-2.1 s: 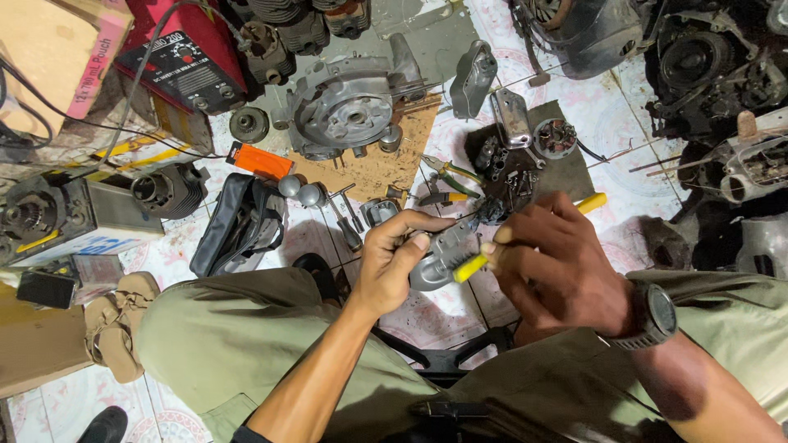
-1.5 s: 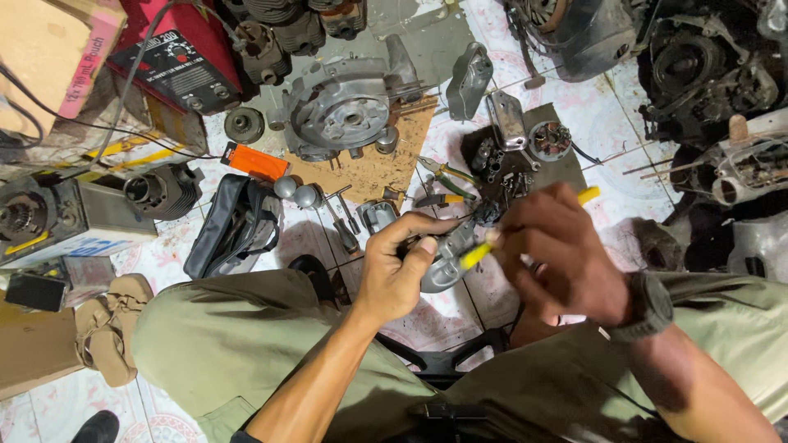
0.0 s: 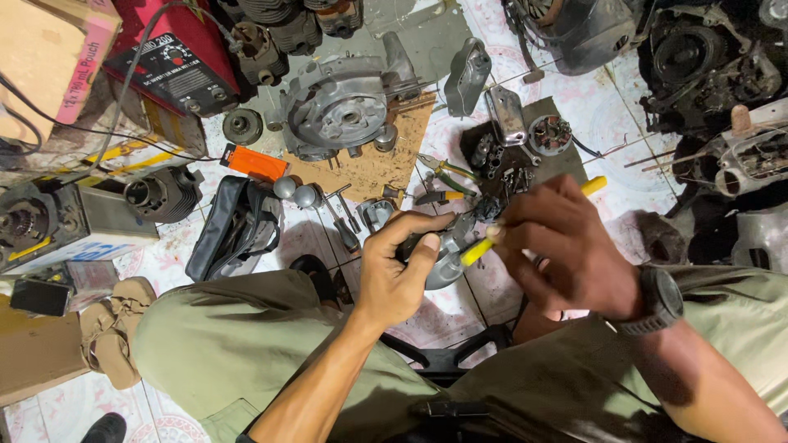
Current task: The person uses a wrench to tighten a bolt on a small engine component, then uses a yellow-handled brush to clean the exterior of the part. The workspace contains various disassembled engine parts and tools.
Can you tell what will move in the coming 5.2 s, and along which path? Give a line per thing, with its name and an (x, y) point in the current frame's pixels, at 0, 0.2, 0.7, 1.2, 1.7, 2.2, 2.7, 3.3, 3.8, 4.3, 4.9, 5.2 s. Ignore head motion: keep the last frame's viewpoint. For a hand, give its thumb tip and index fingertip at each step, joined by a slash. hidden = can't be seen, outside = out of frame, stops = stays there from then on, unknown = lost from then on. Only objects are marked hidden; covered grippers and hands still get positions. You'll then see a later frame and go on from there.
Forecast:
yellow-handled brush: (533, 221) (525, 231) (520, 236) (529, 227) (529, 222) (516, 237) (520, 240) (509, 255) (526, 233) (532, 222) (529, 226) (530, 233)
right hand: (503, 249)/(509, 253) (508, 266)/(511, 268) (496, 272)/(502, 274) (510, 263)/(508, 261) (510, 257)/(510, 257) (497, 283)/(507, 283) (499, 280)/(501, 285) (496, 305)/(477, 289) (505, 274)/(512, 282) (502, 252)/(514, 258) (513, 271)/(513, 265) (508, 277)/(511, 274)

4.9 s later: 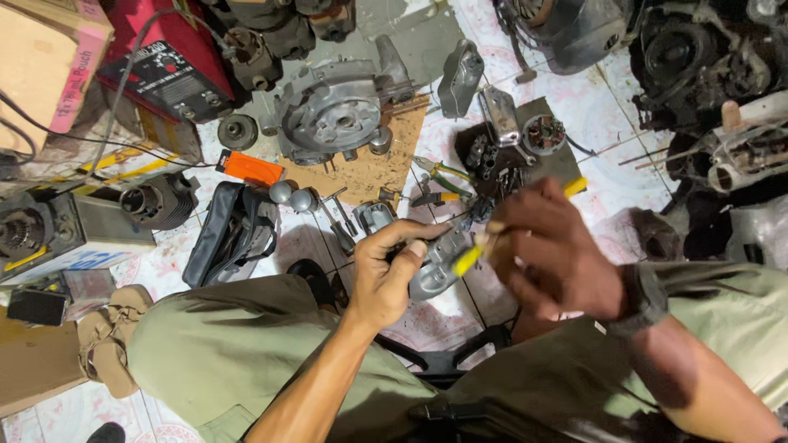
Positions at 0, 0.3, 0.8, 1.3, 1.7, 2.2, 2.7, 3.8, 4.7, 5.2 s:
yellow-handled brush: (520, 226) (520, 233) (523, 227) (510, 249) (522, 229) (520, 225) (523, 229) (521, 230) (526, 223) (518, 230)
left hand: (421, 244)/(441, 230) (420, 246)/(443, 232) (414, 241)/(437, 228) (413, 241)/(435, 225) (415, 242)/(436, 229) (418, 244)/(439, 230) (420, 245)/(441, 229) (412, 239)/(436, 226) (410, 234)/(421, 225) (415, 241)/(425, 229)
right hand: (505, 271)/(505, 266) (500, 278)/(503, 274) (498, 259)/(505, 268) (487, 288)/(461, 273) (499, 266)/(507, 270) (493, 259)/(497, 255) (501, 262)/(503, 267) (497, 262)/(499, 270) (497, 245)/(501, 262) (494, 256)/(498, 269)

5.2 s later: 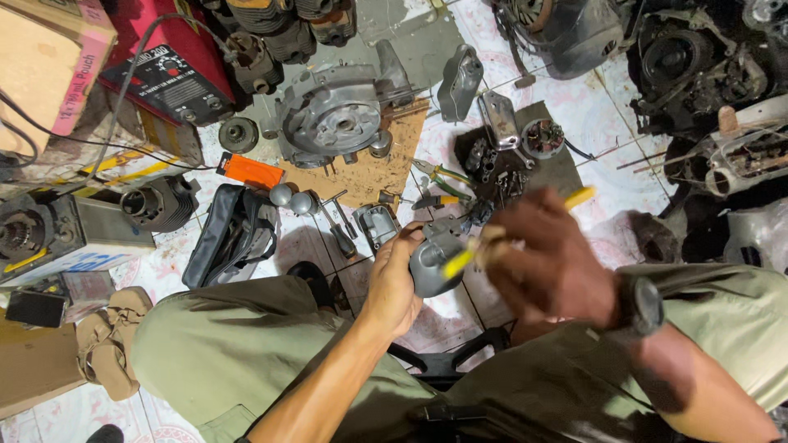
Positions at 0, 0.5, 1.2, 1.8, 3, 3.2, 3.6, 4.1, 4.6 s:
small gray metal engine cover: (437, 257) (434, 254) (429, 251) stops
yellow-handled brush: (517, 233) (505, 239) (519, 219) (519, 215) (515, 214) (499, 233) (514, 212) (496, 235) (503, 231)
left hand: (415, 243)/(424, 232) (417, 240)/(431, 242) (409, 236)/(421, 225) (405, 238)/(412, 221) (404, 234)/(409, 231) (404, 236)/(418, 229) stops
right hand: (494, 258)/(497, 271) (473, 267)/(470, 272) (494, 238)/(487, 246) (487, 230)/(483, 235) (484, 231)/(483, 234) (468, 258)/(473, 262) (484, 232)/(481, 235) (467, 260)/(470, 267) (474, 255)/(477, 259)

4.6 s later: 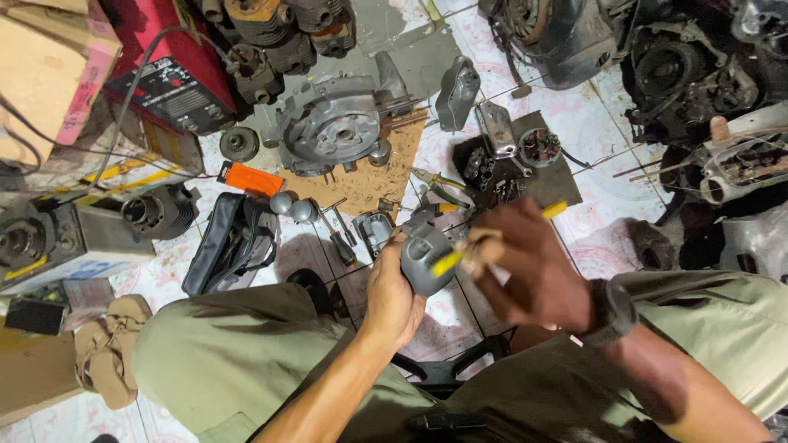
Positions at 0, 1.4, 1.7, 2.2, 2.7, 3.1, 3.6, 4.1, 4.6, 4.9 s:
yellow-handled brush: (499, 239) (508, 220) (508, 222) (492, 243) (499, 235) (487, 246) (495, 240) (506, 228) (485, 253) (486, 251)
right hand: (470, 262)/(474, 266) (478, 234)/(476, 237) (479, 235)/(478, 242) (465, 266)/(465, 272) (470, 260)/(472, 259) (459, 269)/(460, 277) (465, 264)/(465, 269) (480, 242)/(474, 250) (459, 276)/(459, 285) (458, 277)/(458, 282)

